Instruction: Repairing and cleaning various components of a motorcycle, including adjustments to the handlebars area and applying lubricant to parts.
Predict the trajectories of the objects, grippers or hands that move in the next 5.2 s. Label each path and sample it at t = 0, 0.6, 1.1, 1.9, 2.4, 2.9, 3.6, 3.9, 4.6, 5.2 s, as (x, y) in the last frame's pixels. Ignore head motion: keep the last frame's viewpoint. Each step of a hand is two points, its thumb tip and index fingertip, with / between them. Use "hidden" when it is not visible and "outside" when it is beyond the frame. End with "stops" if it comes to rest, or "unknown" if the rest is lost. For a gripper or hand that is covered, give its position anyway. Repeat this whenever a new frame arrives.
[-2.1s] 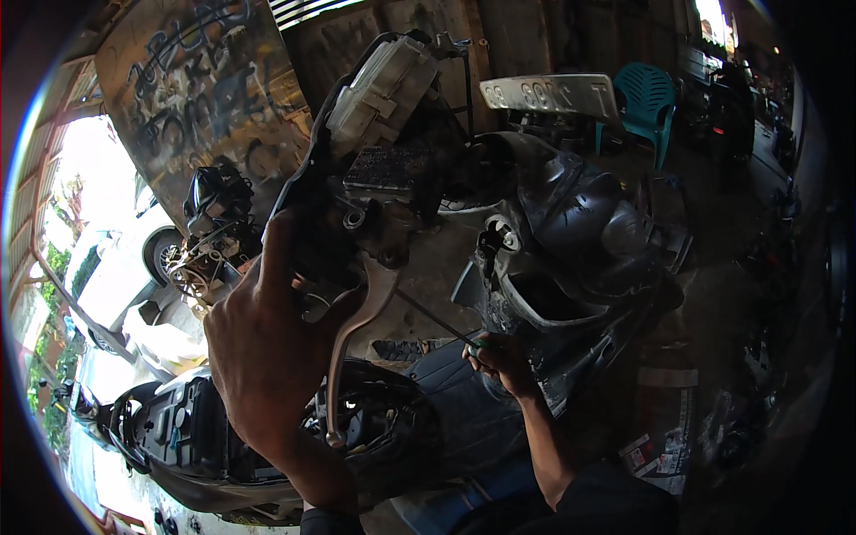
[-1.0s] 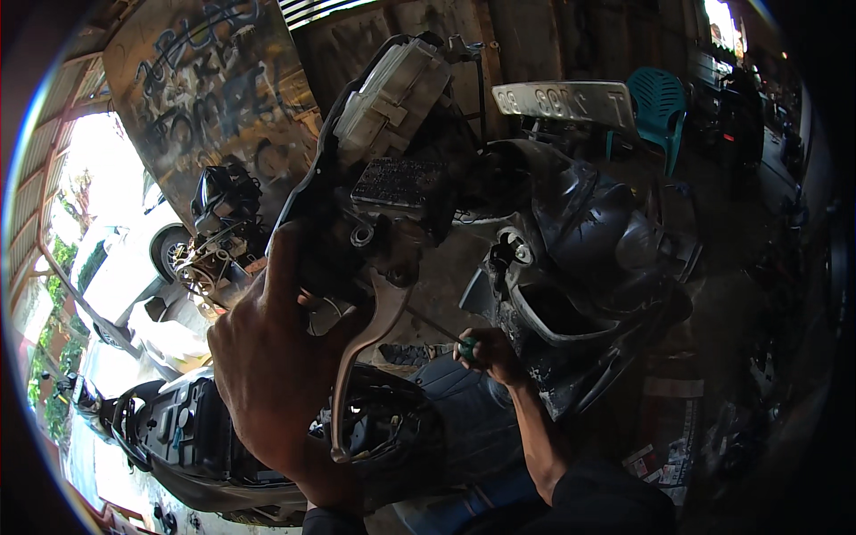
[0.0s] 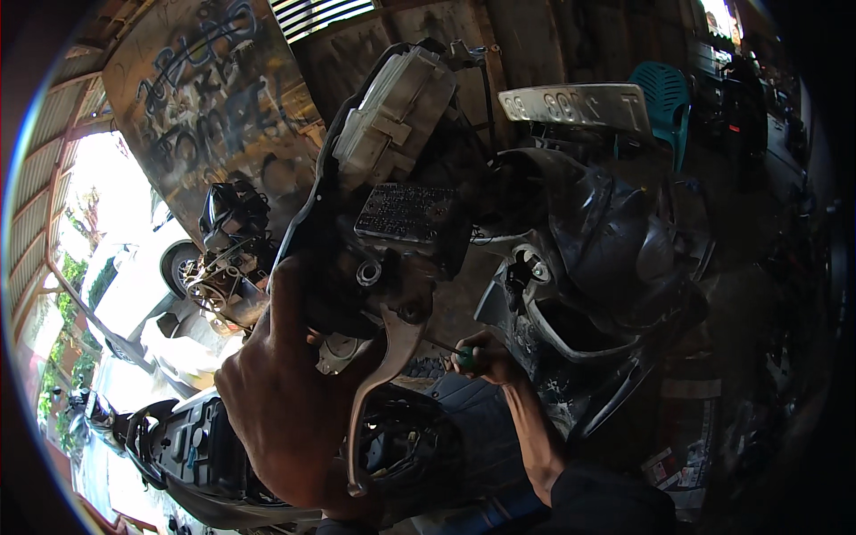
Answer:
green-handled screwdriver: (452, 350) (458, 345) (460, 351) (493, 352) (504, 371) (452, 411) (450, 413) (449, 412) (455, 408) (452, 377)
scooter handlebar with black and chrome throttle grip: (368, 221) (366, 224) (372, 225) (371, 218) (355, 244) stops
left hand: (363, 342)/(306, 265) (369, 345)/(306, 263) (357, 345)/(298, 262) (366, 342)/(321, 249) (371, 357)/(377, 330) (418, 316)/(444, 312) (410, 321)/(436, 308) (411, 323)/(436, 309) (411, 320)/(434, 301) (426, 339)/(454, 341)
right hand: (475, 350)/(456, 361) (471, 360)/(456, 346) (479, 352)/(456, 354) (511, 350)/(485, 345) (506, 412)/(493, 414) (479, 387)/(468, 385) (476, 387)/(464, 372) (474, 383)/(464, 383) (480, 384)/(468, 359) (476, 368)/(464, 383)

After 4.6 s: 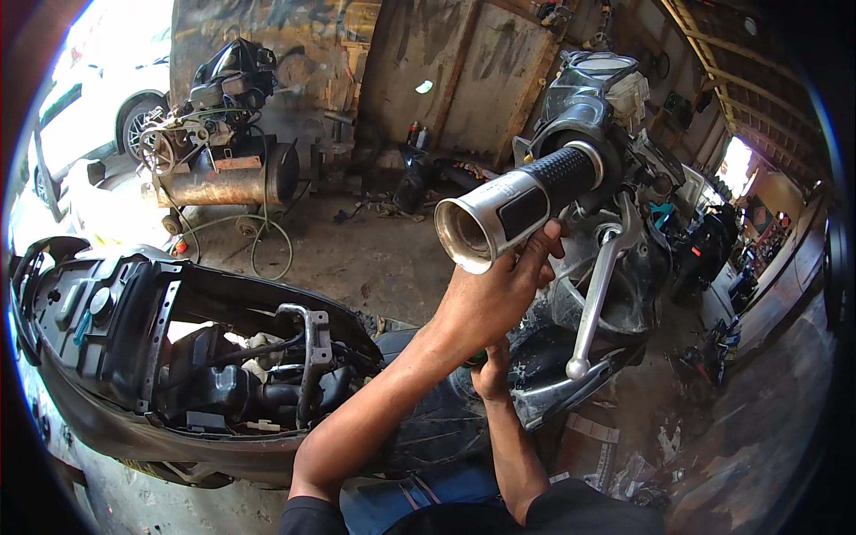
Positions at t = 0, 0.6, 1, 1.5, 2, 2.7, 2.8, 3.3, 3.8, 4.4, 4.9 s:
green-handled screwdriver: (484, 349) (495, 315) (483, 319) (484, 325) (484, 332) (495, 323) (497, 323) (492, 325) stops
left hand: (559, 230)/(554, 228) (564, 251)/(548, 272) (561, 247)/(541, 260) (582, 227)/(567, 232) (580, 229)/(569, 234) (583, 215)/(581, 237) (582, 216)/(584, 236) (577, 215)/(586, 237) (580, 216)/(579, 239) (580, 214)/(575, 246) (576, 218)/(575, 237)
right hand: (490, 338)/(470, 313) (496, 320)/(464, 335) (483, 341)/(462, 323) (478, 339)/(466, 348) (477, 350)/(450, 344) (488, 346)/(467, 338) (490, 346)/(469, 338) (482, 345)/(450, 339) (484, 348)/(455, 336) (486, 339)/(456, 330) (481, 333)/(454, 322)

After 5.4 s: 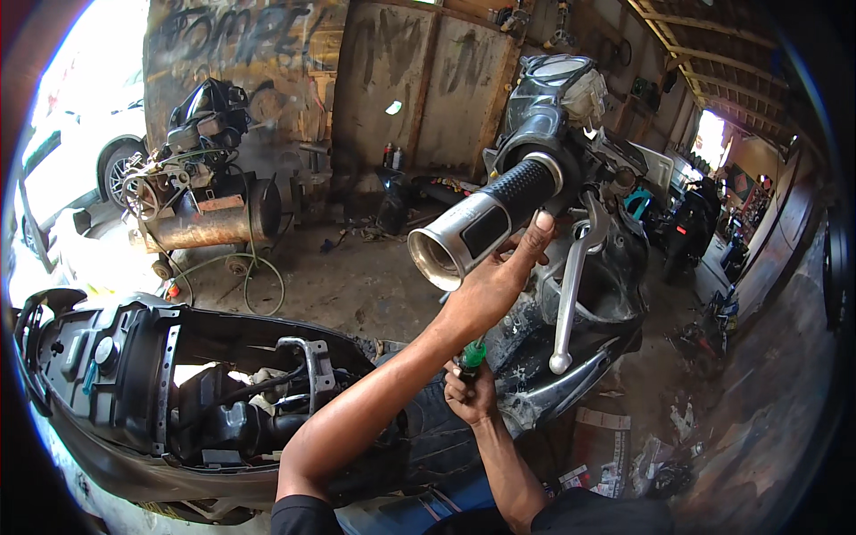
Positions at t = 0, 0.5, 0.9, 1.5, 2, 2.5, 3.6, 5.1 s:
green-handled screwdriver: (481, 334) (483, 333) (481, 338) (474, 342) (469, 347) (471, 347) (482, 453) hidden
scooter handlebar with black and chrome throttle grip: (543, 148) (543, 148) (543, 148) (543, 148) (543, 148) (543, 148) (543, 148) (507, 145)
left hand: (544, 222)/(550, 239) (546, 221)/(545, 225) (548, 222)/(547, 223) (547, 219)/(548, 251) (549, 220)/(553, 245) (549, 218)/(547, 260) (381, 138)/(381, 170) (467, 222)/(440, 180)
right hand: (481, 352)/(453, 343) (484, 353)/(455, 344) (473, 364)/(446, 363) (472, 357)/(442, 355) (467, 352)/(439, 348) (477, 339)/(455, 346) (489, 450)/(470, 455) (539, 489)/(527, 493)

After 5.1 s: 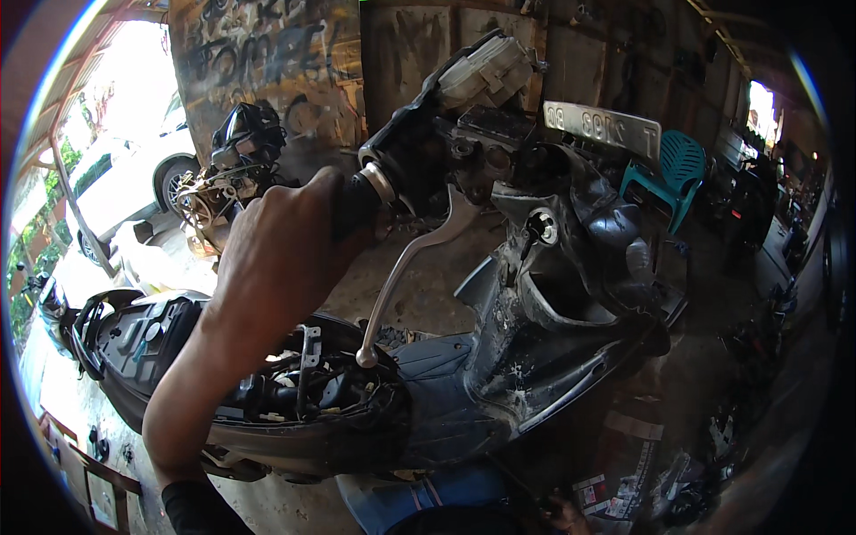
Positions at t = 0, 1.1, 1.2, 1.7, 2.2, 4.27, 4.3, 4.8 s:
scooter handlebar with black and chrome throttle grip: (417, 147) (445, 145) (445, 145) (445, 145) (445, 145) (445, 145) (445, 145) (433, 138)
throttle cable with bent metal end: hidden hidden hidden (287, 374) (287, 374) (409, 486) (408, 484) (380, 487)
left hand: (360, 229)/(338, 197) (330, 331)/(326, 322) (329, 354)/(325, 333) (257, 386)/(251, 365) (253, 389)/(252, 369) (402, 491)/(401, 490) (402, 491)/(402, 486) (362, 491)/(355, 507)
right hand: (553, 494)/(540, 496) (465, 433)/(462, 429) (427, 387)/(421, 383) (423, 338)/(433, 340) (347, 321)/(341, 323) (417, 490)/(412, 479) (413, 491)/(405, 478) (256, 306)/(280, 215)

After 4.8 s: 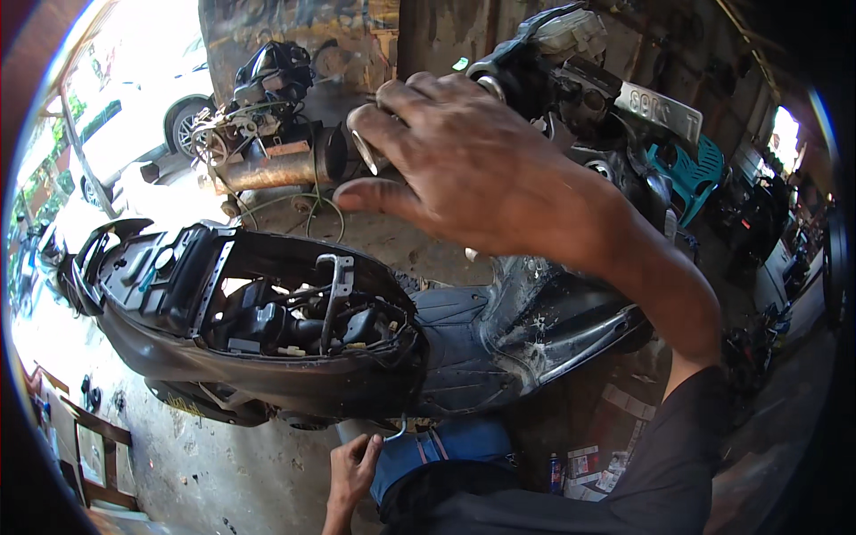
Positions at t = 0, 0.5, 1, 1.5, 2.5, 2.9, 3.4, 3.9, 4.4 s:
scooter handlebar with black and chrome throttle grip: (519, 78) (522, 74) (518, 64) (517, 66) (524, 70) (526, 67) (532, 60) (546, 62) (544, 63)
throttle cable with bent metal end: (399, 432) (388, 440) (388, 447) (386, 445) (416, 449) (398, 453) (398, 449) (389, 446) (413, 447)
left hand: (379, 436)/(368, 455) (361, 445)/(355, 464) (364, 452)/(359, 471) (362, 450)/(352, 468) (388, 447)/(378, 464) (369, 459)/(363, 477) (377, 454)/(374, 473) (370, 454)/(364, 471) (400, 443)/(390, 456)
right hand: (337, 198)/(370, 113) (313, 173)/(364, 121) (285, 137)/(366, 139) (302, 136)/(387, 153) (317, 146)/(366, 103) (366, 155)/(370, 125) (374, 102)/(403, 113) (374, 47)/(427, 105) (383, 93)/(436, 132)

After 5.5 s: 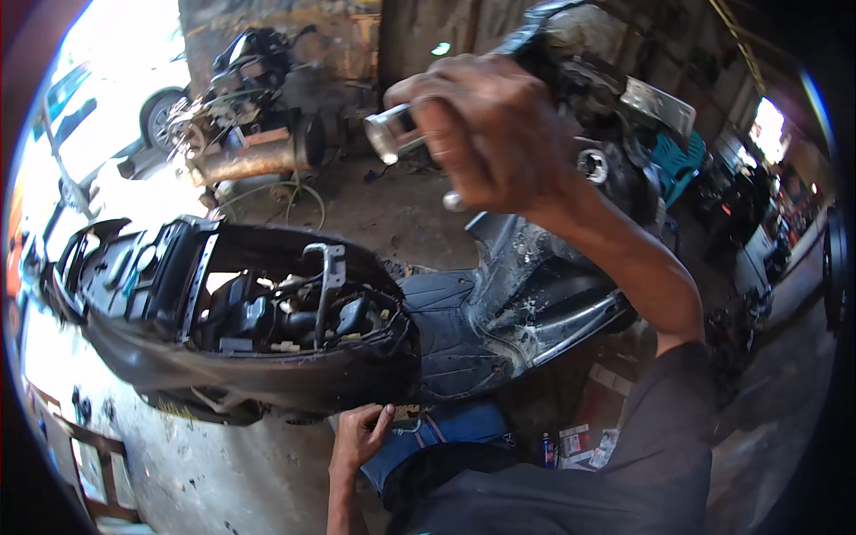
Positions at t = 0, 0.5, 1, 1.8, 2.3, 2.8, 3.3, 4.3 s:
scooter handlebar with black and chrome throttle grip: (535, 70) (571, 51) (607, 45) (644, 52) (558, 39) (545, 48) (533, 48) (541, 53)
throttle cable with bent metal end: (413, 427) (377, 404) (380, 396) (377, 391) (375, 371) (374, 365) (376, 367) (371, 361)
left hand: (391, 407)/(379, 423) (350, 365)/(338, 385) (342, 360)/(335, 379) (339, 359)/(335, 376) (357, 314)/(344, 326) (352, 322)/(340, 333) (350, 326)/(338, 338) (341, 327)/(330, 331)
right hand: (418, 112)/(405, 101) (419, 129)/(438, 118) (533, 150)/(503, 139) (748, 94)/(616, 119) (726, 123)/(651, 140) (727, 172)/(653, 165) (652, 188)/(624, 132) (606, 235)/(619, 205)

